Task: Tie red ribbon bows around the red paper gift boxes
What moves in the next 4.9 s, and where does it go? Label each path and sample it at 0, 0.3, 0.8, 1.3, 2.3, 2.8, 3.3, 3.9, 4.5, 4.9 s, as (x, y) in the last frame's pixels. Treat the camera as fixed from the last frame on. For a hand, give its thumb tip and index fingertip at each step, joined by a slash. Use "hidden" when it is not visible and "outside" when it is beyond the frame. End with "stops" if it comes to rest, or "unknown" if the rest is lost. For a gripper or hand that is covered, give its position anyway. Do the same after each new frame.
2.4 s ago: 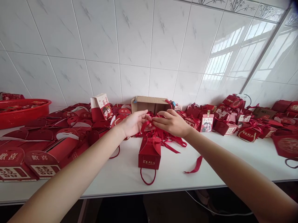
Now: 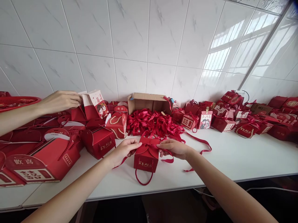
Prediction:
red satin ribbon: (149, 144) (148, 146) (153, 138) (151, 142) (149, 140) (148, 141) (144, 142) (151, 136) (146, 141) (145, 142)
left hand: (142, 143)/(135, 148) (139, 144)/(132, 147) (148, 137)/(144, 134) (144, 136)/(143, 138) (144, 135)/(144, 137) (144, 135)/(144, 138) (141, 142)/(138, 148) (155, 120)/(155, 132) (146, 141)/(143, 142) (144, 142)/(142, 143)
right hand: (157, 145)/(160, 152) (161, 144)/(164, 150) (160, 137)/(160, 142) (155, 147)/(162, 152) (151, 141)/(150, 136) (147, 142)/(146, 140) (147, 141)/(149, 146) (145, 143)/(153, 150) (147, 139)/(155, 138) (146, 144)/(146, 145)

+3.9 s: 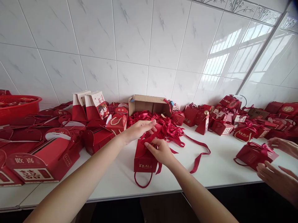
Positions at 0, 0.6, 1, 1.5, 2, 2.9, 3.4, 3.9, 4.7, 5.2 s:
red gift box with cord handle and gold emblem: (145, 159) (146, 160) (146, 160) (146, 161) (148, 162) (148, 162) (148, 162) (149, 162) (148, 166) (173, 167)
red satin ribbon: (151, 138) (147, 143) (145, 143) (148, 141) (150, 145) (148, 150) (149, 149) (152, 147) (152, 150) (174, 159)
left hand: (156, 122)/(156, 133) (147, 143)/(144, 143) (145, 143)/(142, 144) (146, 140)/(145, 138) (146, 143)/(148, 144) (143, 142)/(146, 146) (147, 143)/(142, 147) (153, 144)/(146, 149) (153, 152)/(140, 152) (147, 154)/(146, 145)
right hand: (145, 144)/(153, 152) (147, 140)/(155, 140) (147, 145)/(146, 146) (148, 141)/(146, 149) (156, 148)/(155, 144) (153, 150)/(144, 153) (156, 150)/(146, 156) (157, 146)/(153, 144) (161, 146)/(167, 146) (178, 178)/(183, 150)

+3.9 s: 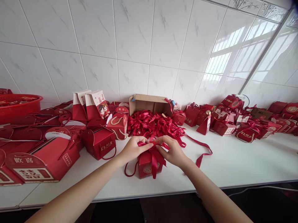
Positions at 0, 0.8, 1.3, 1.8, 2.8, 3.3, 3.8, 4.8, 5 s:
red gift box with cord handle and gold emblem: (150, 163) (149, 166) (174, 167) (189, 132) (187, 129) stops
red satin ribbon: (153, 147) (153, 151) (176, 160) (190, 127) (189, 124) stops
red arched box with double-happiness label: (42, 160) (42, 160) (42, 160) (42, 160) (42, 160) (31, 168) (103, 170) (183, 155) (183, 154)
red arched box with double-happiness label: (6, 168) (6, 168) (6, 168) (6, 168) (6, 168) outside (67, 177) (160, 156) (161, 156)
red arched box with double-happiness label: hidden hidden hidden hidden outside outside (17, 185) (135, 158) (135, 158)
red gift box with cord handle and gold emblem: (99, 142) (99, 142) (99, 142) (99, 142) (99, 142) (99, 142) (99, 142) (94, 151) (97, 161)
left hand: (154, 144)/(147, 149) (154, 152)/(141, 152) (147, 154)/(146, 145) unknown
right hand: (158, 146)/(154, 144) (162, 146)/(168, 147) (179, 179)/(185, 151) (188, 135)/(199, 127) (155, 136)/(160, 131) (35, 179)/(52, 153) (110, 182)/(108, 167) (187, 161)/(185, 151) (187, 162)/(185, 152)

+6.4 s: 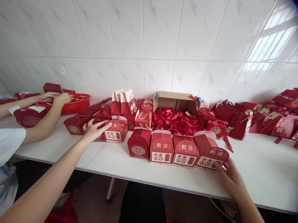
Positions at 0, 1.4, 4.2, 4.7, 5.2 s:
red arched box with double-happiness label: (211, 154) (212, 154) (256, 160) (256, 160) outside
red arched box with double-happiness label: (186, 151) (186, 151) (186, 151) (186, 151) (267, 162)
red arched box with double-happiness label: (162, 148) (162, 148) (162, 148) (162, 148) (238, 154)
red gift box with cord handle and gold emblem: (139, 144) (139, 144) (139, 144) (139, 144) (206, 148)
red arched box with double-happiness label: (115, 129) (119, 142) (119, 142) (170, 142) (183, 143)
red gift box with cord handle and gold emblem: (99, 130) (103, 136) (103, 136) (149, 142) (162, 142)
red gift box with cord handle and gold emblem: (74, 125) (74, 125) (115, 140) (130, 142) (143, 142)
left hand: (110, 124)/(105, 121) (90, 125)/(90, 124) (105, 132)/(113, 133) (119, 136)/(121, 135) (129, 138)/(134, 136)
right hand: (215, 161)/(214, 153) (214, 164)/(217, 151) (278, 177)/(280, 170) (239, 197)/(234, 192) (211, 165)/(201, 171)

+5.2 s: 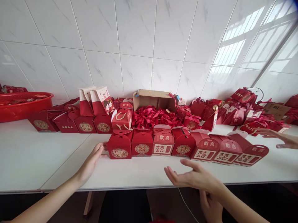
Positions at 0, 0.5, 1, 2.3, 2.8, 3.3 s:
red arched box with double-happiness label: (250, 152) (268, 153) (281, 151) hidden hidden hidden
red arched box with double-happiness label: (226, 149) (244, 151) (260, 149) hidden hidden hidden
red arched box with double-happiness label: (205, 147) (222, 147) (238, 147) hidden hidden hidden
red gift box with cord handle and gold emblem: (183, 144) (199, 142) (216, 143) hidden hidden hidden
red arched box with double-happiness label: (163, 141) (180, 140) (197, 140) hidden hidden hidden
red gift box with cord handle and gold emblem: (142, 143) (161, 141) (179, 142) hidden hidden hidden
red gift box with cord handle and gold emblem: (120, 146) (141, 144) (160, 139) hidden hidden hidden
left hand: (102, 144)/(110, 141) (125, 142)/(131, 141) (147, 141)/(150, 144) (122, 142)/(125, 137) (121, 139)/(124, 135) (121, 139)/(124, 136)
right hand: (185, 160)/(177, 167) (163, 160)/(144, 171) (157, 150)/(152, 152) (259, 146)/(249, 139) unknown

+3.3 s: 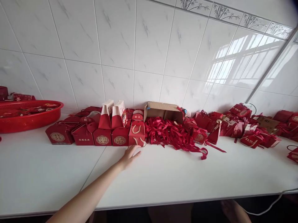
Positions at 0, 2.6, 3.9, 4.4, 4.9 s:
white and red cartoon couple box: (119, 115) (131, 115) (167, 153) (168, 152) hidden
left hand: (140, 151)/(141, 148) (140, 109)/(132, 105) (164, 143)/(166, 144) (164, 142)/(165, 144) unknown
right hand: (226, 193)/(224, 190) (215, 166)/(206, 158) (184, 127)/(177, 133) (170, 118)/(172, 117) (169, 118)/(170, 117)

